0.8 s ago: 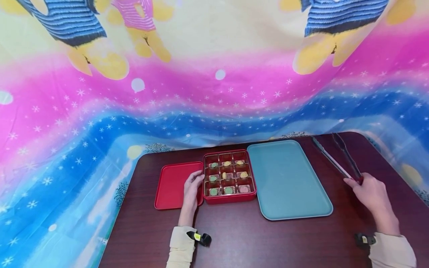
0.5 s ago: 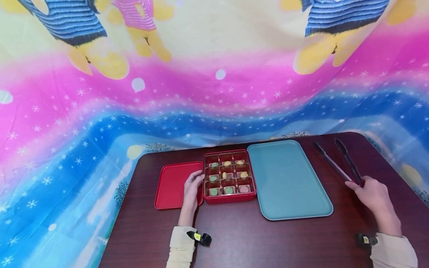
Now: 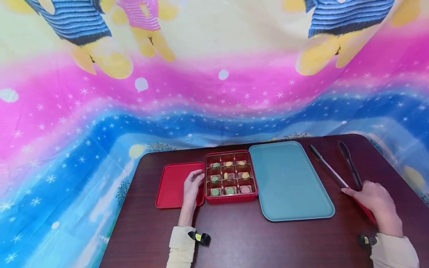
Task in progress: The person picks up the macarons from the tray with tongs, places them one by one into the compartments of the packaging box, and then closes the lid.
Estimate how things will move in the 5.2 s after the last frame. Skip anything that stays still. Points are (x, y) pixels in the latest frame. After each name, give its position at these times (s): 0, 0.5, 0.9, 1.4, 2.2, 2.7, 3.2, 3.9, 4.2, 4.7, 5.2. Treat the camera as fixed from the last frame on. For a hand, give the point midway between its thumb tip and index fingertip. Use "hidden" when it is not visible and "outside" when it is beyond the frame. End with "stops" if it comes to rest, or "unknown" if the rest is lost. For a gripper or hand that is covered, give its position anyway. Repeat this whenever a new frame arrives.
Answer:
red square box lid: (180, 185) (180, 185) (180, 185) (176, 188) (168, 200) (167, 195) (193, 163) (227, 155) (231, 156) (231, 165) (231, 171)
left hand: (203, 172) (165, 178) (160, 188) (154, 196) (146, 209) (144, 205) (172, 178) (198, 147) (202, 150) (207, 158) (209, 166)
right hand: (357, 192) (324, 167) (264, 168) (203, 198) (192, 207) (192, 199) (224, 166) (255, 140) (258, 140) (254, 153) (253, 159)

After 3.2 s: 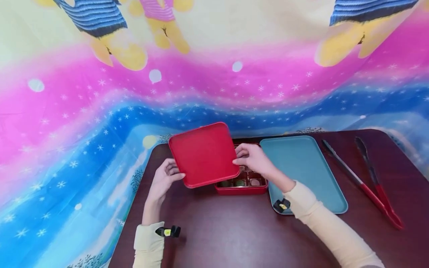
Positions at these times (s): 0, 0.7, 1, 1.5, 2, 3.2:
red square box lid: (204, 155) (238, 148) (242, 149) (242, 158) (241, 164) hidden
left hand: (183, 169) (210, 140) (213, 143) (218, 151) (220, 159) unknown
right hand: (234, 159) (268, 135) (270, 134) (266, 147) (264, 154) unknown

